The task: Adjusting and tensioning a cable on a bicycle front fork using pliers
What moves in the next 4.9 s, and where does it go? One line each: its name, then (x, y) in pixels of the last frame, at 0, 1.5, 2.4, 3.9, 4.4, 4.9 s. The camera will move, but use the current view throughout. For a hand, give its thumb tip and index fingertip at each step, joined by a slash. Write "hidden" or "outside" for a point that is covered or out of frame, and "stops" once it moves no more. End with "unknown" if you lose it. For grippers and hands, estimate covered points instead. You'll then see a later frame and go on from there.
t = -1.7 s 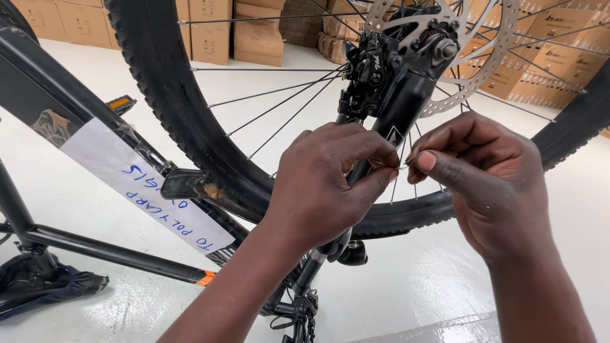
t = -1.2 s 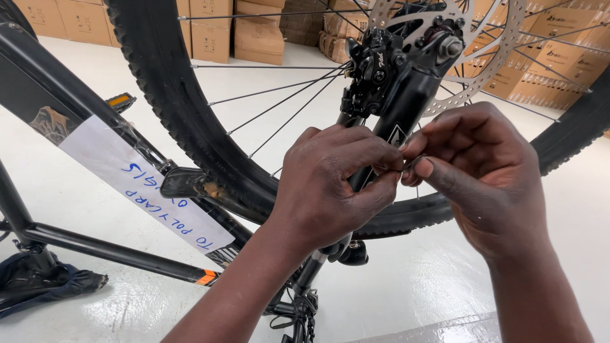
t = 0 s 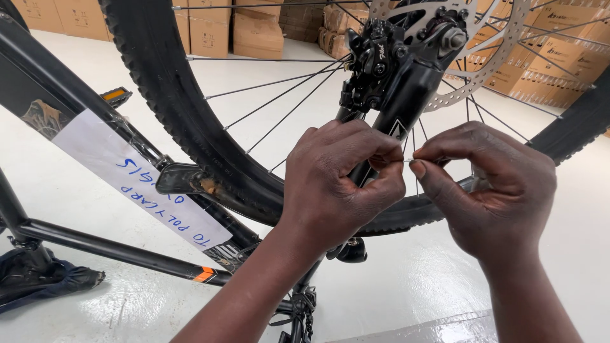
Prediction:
thin steel brake cable: (407, 160) (401, 178) (398, 174) (385, 172) (391, 186) (397, 199)
left hand: (393, 169)/(398, 162) (391, 173)/(388, 177) (398, 183)/(393, 183) (379, 174)/(378, 165) unknown
right hand: (415, 156)/(420, 160) (410, 182)/(408, 186) (404, 183)/(408, 180) (383, 247)/(372, 252) outside (383, 298)/(383, 302)

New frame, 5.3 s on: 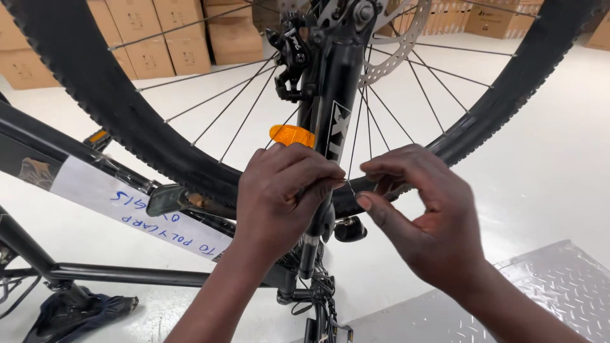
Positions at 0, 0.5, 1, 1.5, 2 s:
thin steel brake cable: (349, 184) (353, 182) (354, 189) (355, 202) (361, 190)
left hand: (338, 175)/(339, 175) (343, 178)/(343, 181) (349, 187)/(344, 184) (355, 203)/(350, 196) (356, 192)/(348, 186)
right hand: (360, 196)/(367, 171) (360, 191)/(356, 186) (364, 190)/(355, 191) (368, 204)/(360, 204) (376, 189)/(367, 188)

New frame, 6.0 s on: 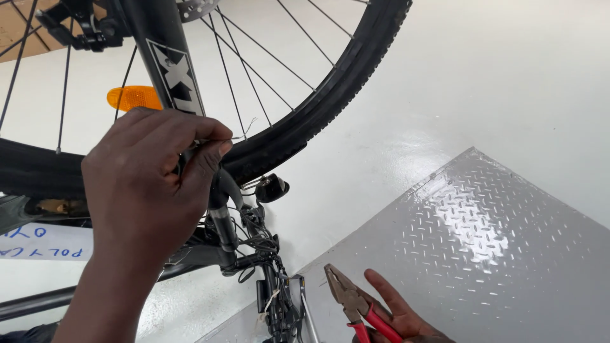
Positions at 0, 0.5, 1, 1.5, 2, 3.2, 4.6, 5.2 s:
red-handled pliers: (358, 311) (356, 319) (355, 339) (352, 315) (356, 309) (269, 176) stops
left hand: (222, 135)/(221, 140) (223, 142)/(222, 149) (228, 141)/(227, 151) (227, 139)/(221, 146) (230, 140)/(225, 145) (218, 139)/(217, 141) (218, 149)/(215, 151) (216, 148)/(212, 149)
right hand: (400, 339)/(360, 292) outside/(339, 319) outside/(330, 324) outside/(334, 321) (354, 295)/(342, 284) (281, 240)/(259, 203) (267, 209)/(261, 196) (264, 210)/(257, 196)

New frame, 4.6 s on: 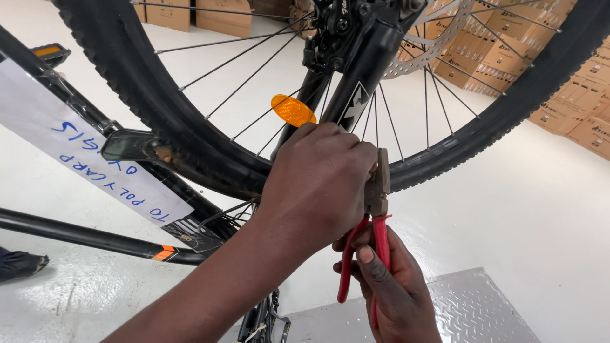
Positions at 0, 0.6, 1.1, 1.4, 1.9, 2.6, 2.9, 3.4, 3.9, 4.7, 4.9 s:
red-handled pliers: (375, 215) (375, 216) (374, 216) (374, 215) (373, 215) (372, 208) (369, 206) (372, 210) (372, 203) (382, 205) (383, 196)
left hand: (361, 180)/(359, 181) (359, 179)/(357, 178) (361, 179)/(359, 180) (360, 177)/(357, 177) (363, 179)/(361, 179) (361, 165)/(357, 167) (363, 171)/(357, 173) (362, 171)/(357, 172) (358, 174)/(355, 171) (367, 163)/(363, 165) (371, 166)/(367, 168)
right hand: (365, 247)/(351, 232) (367, 246)/(350, 230) (367, 244)/(351, 226) (366, 243)/(351, 225) (362, 240)/(348, 230) (328, 243)/(342, 250) (333, 219)/(345, 245) (355, 224)/(335, 224) (352, 218)/(338, 215) (364, 243)/(358, 195) (365, 244)/(356, 189)

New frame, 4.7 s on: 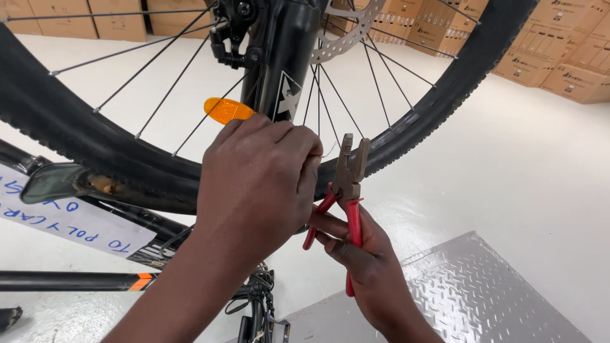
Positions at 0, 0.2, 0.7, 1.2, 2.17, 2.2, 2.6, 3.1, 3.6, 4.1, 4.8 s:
thin steel brake cable: (326, 155) (329, 157) (332, 161) (336, 165) (333, 161) (334, 161) (334, 165) (334, 164) (338, 164) (337, 163) (337, 168)
red-handled pliers: (343, 196) (341, 187) (328, 187) (335, 183) (337, 178) (337, 178) (338, 182) (337, 181) (335, 184) (344, 185) (334, 187)
left hand: (312, 157)/(308, 159) (316, 159)/(311, 163) (316, 160)/(313, 167) (318, 164)/(316, 170) (323, 156)/(317, 169) (323, 155)/(316, 170) (321, 161)/(318, 175) (321, 162)/(318, 174) (321, 167)/(320, 175) (322, 166)/(322, 169) (322, 169)/(315, 183)
right hand: (328, 242)/(318, 190) (328, 243)/(314, 184) (324, 253)/(296, 195) (334, 256)/(300, 188) (340, 260)/(306, 163) (339, 259)/(307, 162) (326, 255)/(311, 165) (320, 261)/(329, 156) (323, 264)/(337, 160) (334, 215)/(335, 171) (329, 256)/(350, 160)

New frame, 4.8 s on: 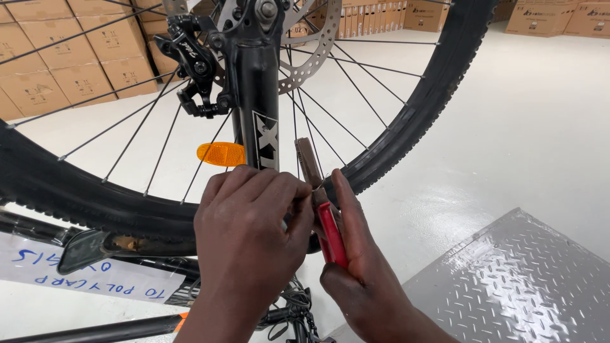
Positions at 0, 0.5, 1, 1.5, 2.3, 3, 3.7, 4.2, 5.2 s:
right hand: (331, 276)/(334, 175) (333, 282)/(333, 177) (331, 279)/(336, 173) (332, 273)/(341, 168) (337, 278)/(340, 172) (337, 276)/(340, 176) (337, 269)/(308, 214) (331, 273)/(302, 213) (324, 244)/(320, 247)

